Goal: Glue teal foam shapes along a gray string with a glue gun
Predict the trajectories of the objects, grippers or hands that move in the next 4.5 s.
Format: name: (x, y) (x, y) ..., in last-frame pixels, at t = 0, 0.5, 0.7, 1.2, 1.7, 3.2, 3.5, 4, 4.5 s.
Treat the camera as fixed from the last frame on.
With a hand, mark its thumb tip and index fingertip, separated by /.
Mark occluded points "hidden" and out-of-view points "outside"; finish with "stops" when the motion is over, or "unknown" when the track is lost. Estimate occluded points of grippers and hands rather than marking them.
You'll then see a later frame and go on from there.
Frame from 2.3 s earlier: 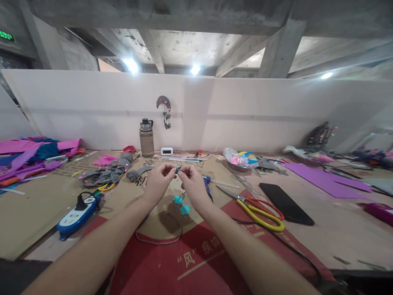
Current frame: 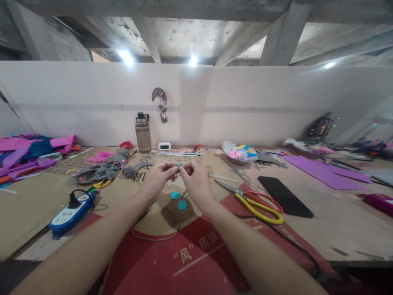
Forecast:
teal foam shape: (179, 166) (178, 166) (177, 166) (176, 168) (177, 169) (179, 174) stops

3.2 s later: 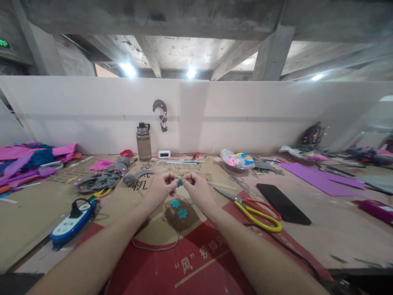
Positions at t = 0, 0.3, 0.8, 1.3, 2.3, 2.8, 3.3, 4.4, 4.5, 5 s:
blue hot glue gun: (207, 182) (207, 182) (207, 182) (207, 182) (207, 182) (207, 182) (207, 182) (196, 181) (197, 181) (197, 162)
teal foam shape: (180, 182) (180, 182) (180, 182) (182, 180) (179, 183) (178, 182) (179, 181) (158, 162) (160, 163) (162, 164)
gray string: (173, 221) (173, 222) (172, 222) (172, 222) (173, 222) (173, 221) (173, 222) (163, 206) stops
left hand: (180, 180)/(179, 181) (180, 179)/(180, 181) (181, 179)/(181, 180) (179, 175)/(182, 174) (176, 181)/(179, 182) (177, 179)/(177, 178) (177, 179)/(177, 180) (155, 160)/(154, 160) (158, 161)/(156, 161) (160, 162)/(158, 161)
right hand: (184, 181)/(183, 182) (184, 181)/(183, 182) (185, 179)/(184, 181) (187, 177)/(186, 180) (183, 182)/(182, 174) (183, 182)/(182, 185) (182, 180)/(182, 186) (197, 187)/(198, 187) (197, 188)/(199, 187) (193, 174)/(191, 168)

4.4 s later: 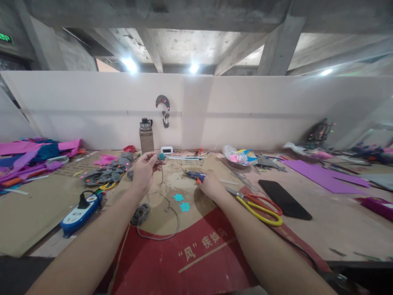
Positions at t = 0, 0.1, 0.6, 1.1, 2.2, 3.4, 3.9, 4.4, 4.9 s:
blue hot glue gun: (198, 176) (199, 177) (200, 157) (189, 163) (187, 165) (187, 165) (197, 160) (197, 176) (205, 177)
teal foam shape: (161, 157) (163, 158) (165, 159) (167, 160) (168, 161) (166, 160) (166, 160) (172, 165) (180, 170)
gray string: (166, 199) (167, 199) (167, 198) (166, 198) (167, 199) (167, 199) (166, 198) (167, 200) (173, 207)
left hand: (159, 155)/(157, 155) (161, 156)/(159, 156) (163, 157)/(162, 156) (164, 157)/(164, 158) (166, 158)/(166, 159) (165, 158)/(164, 159) (164, 158)/(162, 159) (169, 164)/(170, 164) (176, 171)/(179, 169)
right hand: (199, 182)/(200, 182) (199, 183)/(201, 183) (196, 169)/(194, 163) (187, 175)/(184, 171) (186, 176)/(183, 170) (185, 175)/(182, 168) (191, 170)/(189, 167) (196, 180)/(201, 181) (179, 173)/(185, 169)

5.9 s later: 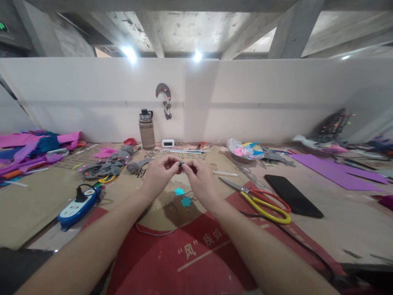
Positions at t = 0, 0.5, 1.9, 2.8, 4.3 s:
teal foam shape: (181, 165) (182, 165) (182, 166) (181, 171) (144, 147)
gray string: (171, 202) (172, 202) (172, 202) (171, 202) (165, 163)
left hand: (180, 163)/(181, 163) (181, 163)/(181, 163) (182, 163)/(182, 166) (183, 163)/(182, 170) (143, 145)/(143, 145)
right hand: (184, 164)/(182, 169) (184, 164)/(182, 171) (184, 165)/(186, 175) (184, 167)/(186, 171) (179, 174)/(174, 179)

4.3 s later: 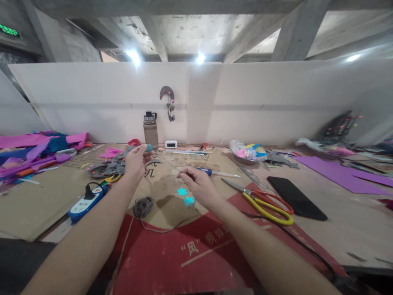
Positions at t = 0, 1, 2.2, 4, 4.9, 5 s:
blue hot glue gun: (206, 171) (199, 172) (191, 157) hidden hidden hidden
teal foam shape: (149, 147) (166, 153) (169, 155) (173, 156) (183, 163) (184, 163)
gray string: (169, 163) (156, 203) (152, 195) (156, 201) (173, 205) (173, 205)
left hand: (148, 145)/(147, 146) (164, 150)/(164, 150) (168, 152)/(167, 153) (171, 154)/(171, 153) (184, 162)/(183, 162) (184, 162)/(184, 162)
right hand: (182, 174)/(178, 179) (202, 178)/(203, 175) (190, 169)/(188, 162) unknown

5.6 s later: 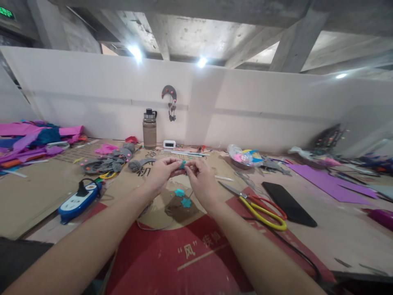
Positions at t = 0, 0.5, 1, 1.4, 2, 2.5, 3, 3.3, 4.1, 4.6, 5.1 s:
teal foam shape: (183, 165) (183, 167) (185, 169) stops
left hand: (184, 162)/(182, 164) (184, 165)/(182, 165) (183, 167)/(183, 165) (183, 167)/(184, 167) (184, 169)/(185, 171) (186, 171)/(187, 172) (182, 165)/(183, 163) (178, 161)/(181, 164) (178, 160)/(179, 162) (185, 169)/(185, 167) (182, 169)/(184, 170)
right hand: (188, 166)/(186, 167) (187, 166)/(187, 169) (188, 166)/(188, 170) (189, 166)/(188, 169) (188, 168)/(187, 172) (188, 170)/(188, 175) (191, 169)/(191, 173) (191, 168)/(192, 173) (191, 168)/(191, 172) stops

